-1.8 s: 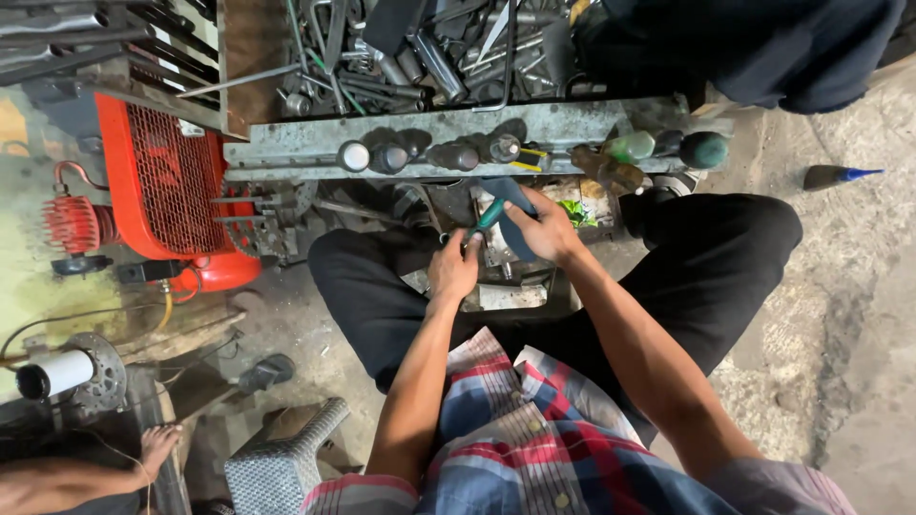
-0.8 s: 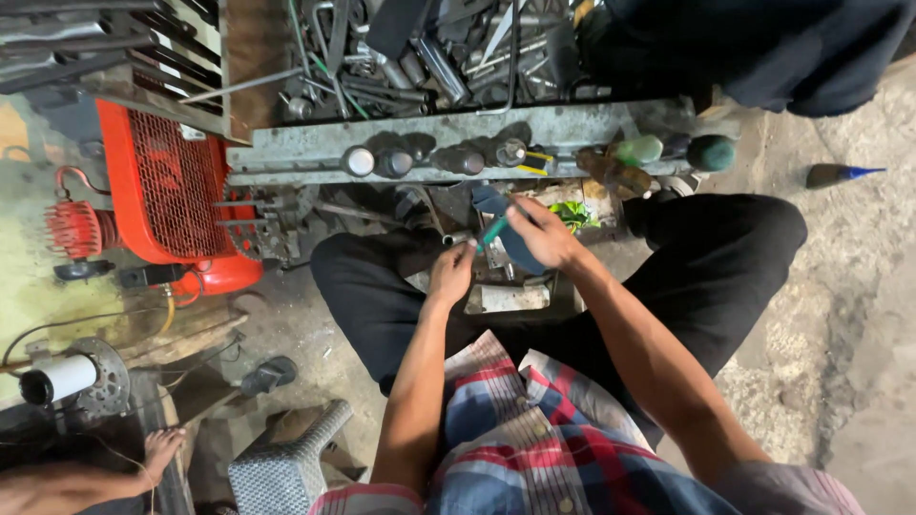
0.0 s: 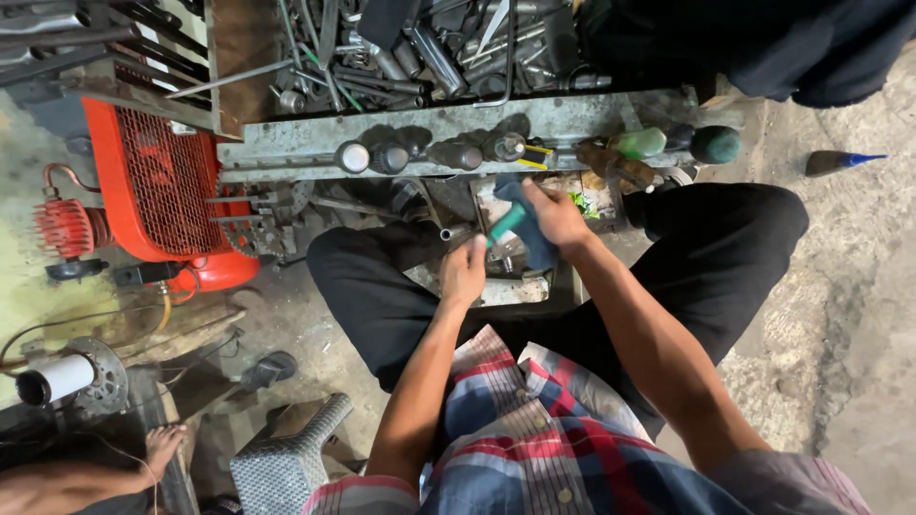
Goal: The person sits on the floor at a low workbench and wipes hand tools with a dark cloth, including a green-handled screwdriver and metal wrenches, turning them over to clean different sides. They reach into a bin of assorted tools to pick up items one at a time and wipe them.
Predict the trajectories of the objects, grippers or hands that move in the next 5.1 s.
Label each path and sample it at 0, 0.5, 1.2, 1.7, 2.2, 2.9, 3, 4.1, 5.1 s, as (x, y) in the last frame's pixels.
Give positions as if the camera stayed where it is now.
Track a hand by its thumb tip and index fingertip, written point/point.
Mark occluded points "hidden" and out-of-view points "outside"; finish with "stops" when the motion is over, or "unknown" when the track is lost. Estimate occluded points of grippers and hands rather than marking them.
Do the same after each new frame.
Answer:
dark blue-grey cloth: (530, 225) (514, 218) (505, 211) (506, 211) (506, 225) (517, 215) (518, 214) (515, 213) (500, 214)
left hand: (482, 236)/(483, 241) (486, 238)/(477, 231) (480, 240)/(482, 239) (483, 240)/(486, 243) (467, 236)/(489, 263) (476, 241)/(486, 257) (474, 241)/(485, 257) (495, 252)/(506, 263) (487, 256)/(490, 263)
right hand: (522, 187)/(522, 208) (508, 204)/(510, 197) (503, 214)/(503, 192) (502, 215)/(506, 186) (504, 212)/(495, 201) (524, 194)/(513, 172) (515, 205)/(512, 172) (553, 168)/(504, 180) (522, 182)/(485, 199)

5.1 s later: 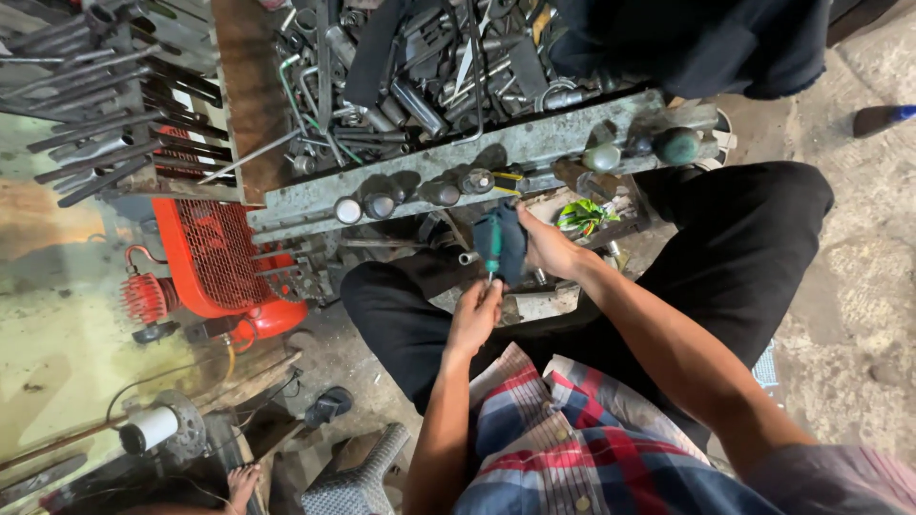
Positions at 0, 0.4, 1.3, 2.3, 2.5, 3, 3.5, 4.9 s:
green-handled screwdriver: (491, 270) (506, 257) (513, 259) (513, 264) (503, 258) (514, 269) (508, 274) (500, 269)
left hand: (497, 282)/(502, 288) (500, 282)/(492, 281) (502, 282)/(509, 293) (508, 290)/(509, 291) (499, 285)/(506, 289) (502, 293)/(514, 301) stops
right hand: (519, 207)/(488, 227) (540, 191)/(502, 203) (540, 197)/(508, 210) (545, 194)/(509, 208) (529, 205)/(493, 220) (545, 190)/(513, 207) (517, 210)/(506, 212) (535, 199)/(499, 216)

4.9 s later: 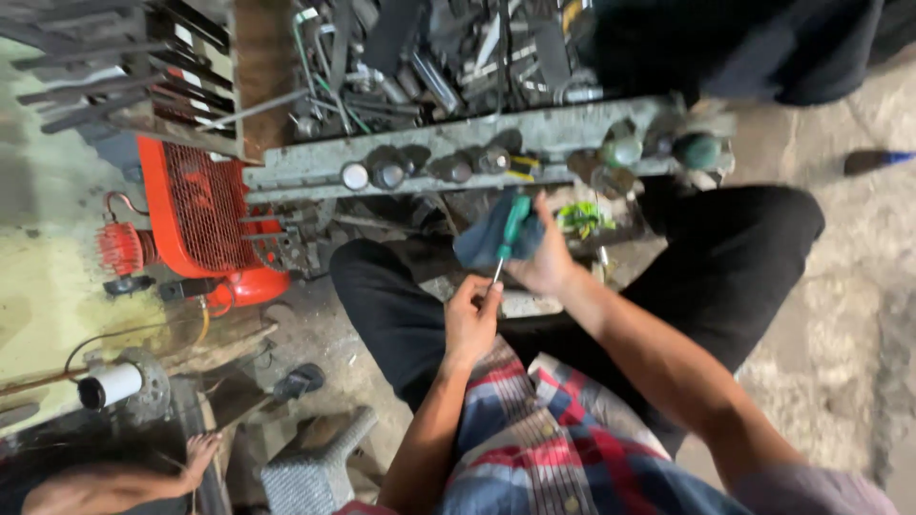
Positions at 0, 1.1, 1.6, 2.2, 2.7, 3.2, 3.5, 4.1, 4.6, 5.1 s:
green-handled screwdriver: (502, 256) (498, 252) (503, 261) (509, 263) (512, 260) (510, 255) (503, 249) (477, 238) (481, 244) (436, 257)
dark blue-grey cloth: (495, 235) (493, 241) (527, 211) (516, 226) (526, 215) (504, 244) (497, 240) (501, 236) stops
left hand: (500, 285)/(494, 289) (492, 283)/(490, 285) (490, 290)/(492, 300) (492, 290)/(503, 304) (501, 288)/(501, 304) (504, 283)/(512, 296) (497, 276)/(496, 284) (469, 270)/(474, 268) (465, 271)/(461, 271) (415, 281)/(412, 277)
right hand: (547, 190)/(510, 203) (539, 193)/(498, 208) (563, 180)/(516, 192) (558, 183)/(516, 199) (561, 179)/(522, 191) (538, 199)/(499, 212) (541, 203)/(508, 215) (526, 196)/(494, 215) (520, 203)/(492, 213) (515, 211)/(518, 199)

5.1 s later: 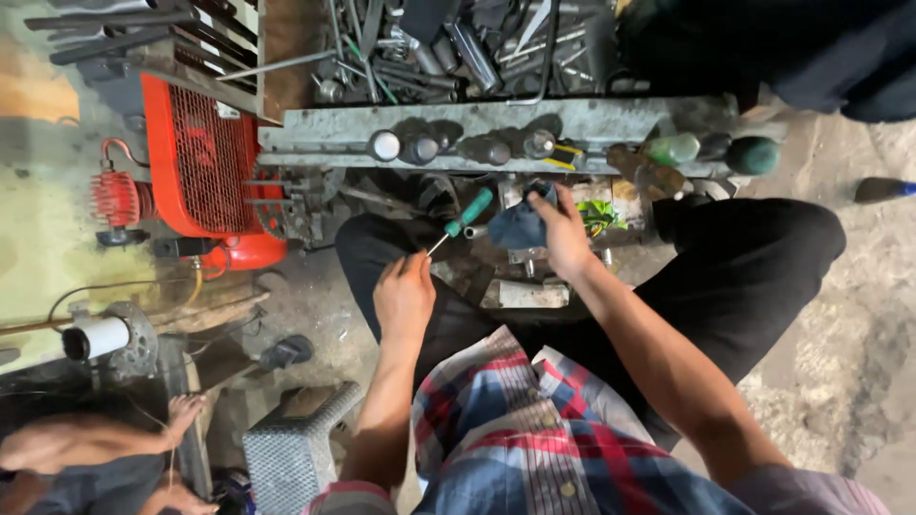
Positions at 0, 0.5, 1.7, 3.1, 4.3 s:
green-handled screwdriver: (449, 233) (462, 243) (471, 259) (464, 261) (472, 252)
dark blue-grey cloth: (524, 220) (505, 233) (485, 259) (527, 227) (517, 226)
left hand: (426, 257)/(423, 252) (444, 253)/(443, 255) (456, 256)/(449, 250) (430, 278)/(432, 269) (486, 274)/(486, 272)
right hand: (536, 192)/(539, 180) (499, 241)/(500, 212) (497, 267)/(489, 242) (510, 225)/(520, 214) (520, 230)/(511, 199)

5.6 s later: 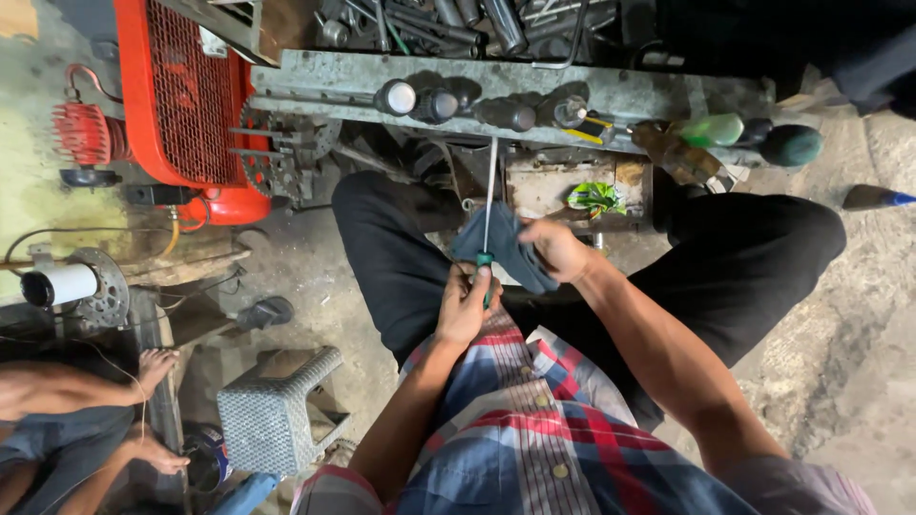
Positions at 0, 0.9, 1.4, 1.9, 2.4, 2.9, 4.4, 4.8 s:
green-handled screwdriver: (487, 240) (485, 254) (472, 271) (440, 261) (463, 254) (459, 238) (467, 246) (432, 234)
dark blue-grey cloth: (504, 246) (489, 240) (511, 212) (507, 214) (490, 262) (491, 251) stops
left hand: (483, 267)/(484, 274) (483, 276)/(454, 262) (457, 300)/(436, 298) (426, 283)/(400, 280) (463, 265)/(447, 252) (454, 231)/(450, 241) (460, 237)/(450, 241) (399, 212)/(387, 233)
right hand: (523, 234)/(495, 234) (488, 236)/(482, 233) (513, 208)/(507, 212) (507, 229)/(502, 198) (488, 277)/(490, 241) (493, 262)/(504, 242) stops

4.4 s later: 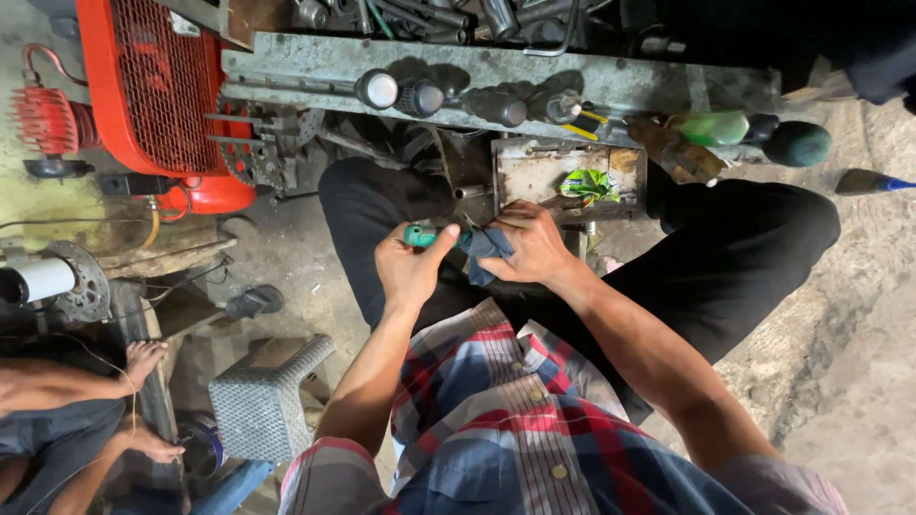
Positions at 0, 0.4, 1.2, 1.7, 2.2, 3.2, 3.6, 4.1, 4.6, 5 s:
green-handled screwdriver: (458, 237) (423, 226) (336, 203) (359, 211) (393, 203) (483, 235) (468, 233) (485, 243) (483, 233) (488, 232)
dark blue-grey cloth: (487, 250) (489, 246) (498, 251) (491, 248) (506, 245) (505, 209) (503, 213) (514, 211) (507, 203) (520, 197)
left hand: (451, 228)/(441, 232) (388, 204)/(376, 226) (362, 210)/(376, 207) (401, 216)/(412, 212) (409, 222)/(422, 227) (498, 272)/(506, 281) (480, 269)/(490, 278) (489, 269)/(505, 278) (480, 262)/(499, 269) (470, 269)/(483, 286)
right hand: (482, 262)/(492, 236) (485, 259)/(493, 231) (497, 257)/(502, 234) (496, 248)/(483, 237) (503, 243)/(494, 230) (490, 247)/(488, 216) (495, 228)/(498, 196) (495, 232)/(496, 221) (500, 231)/(498, 212) (502, 218)/(494, 198)

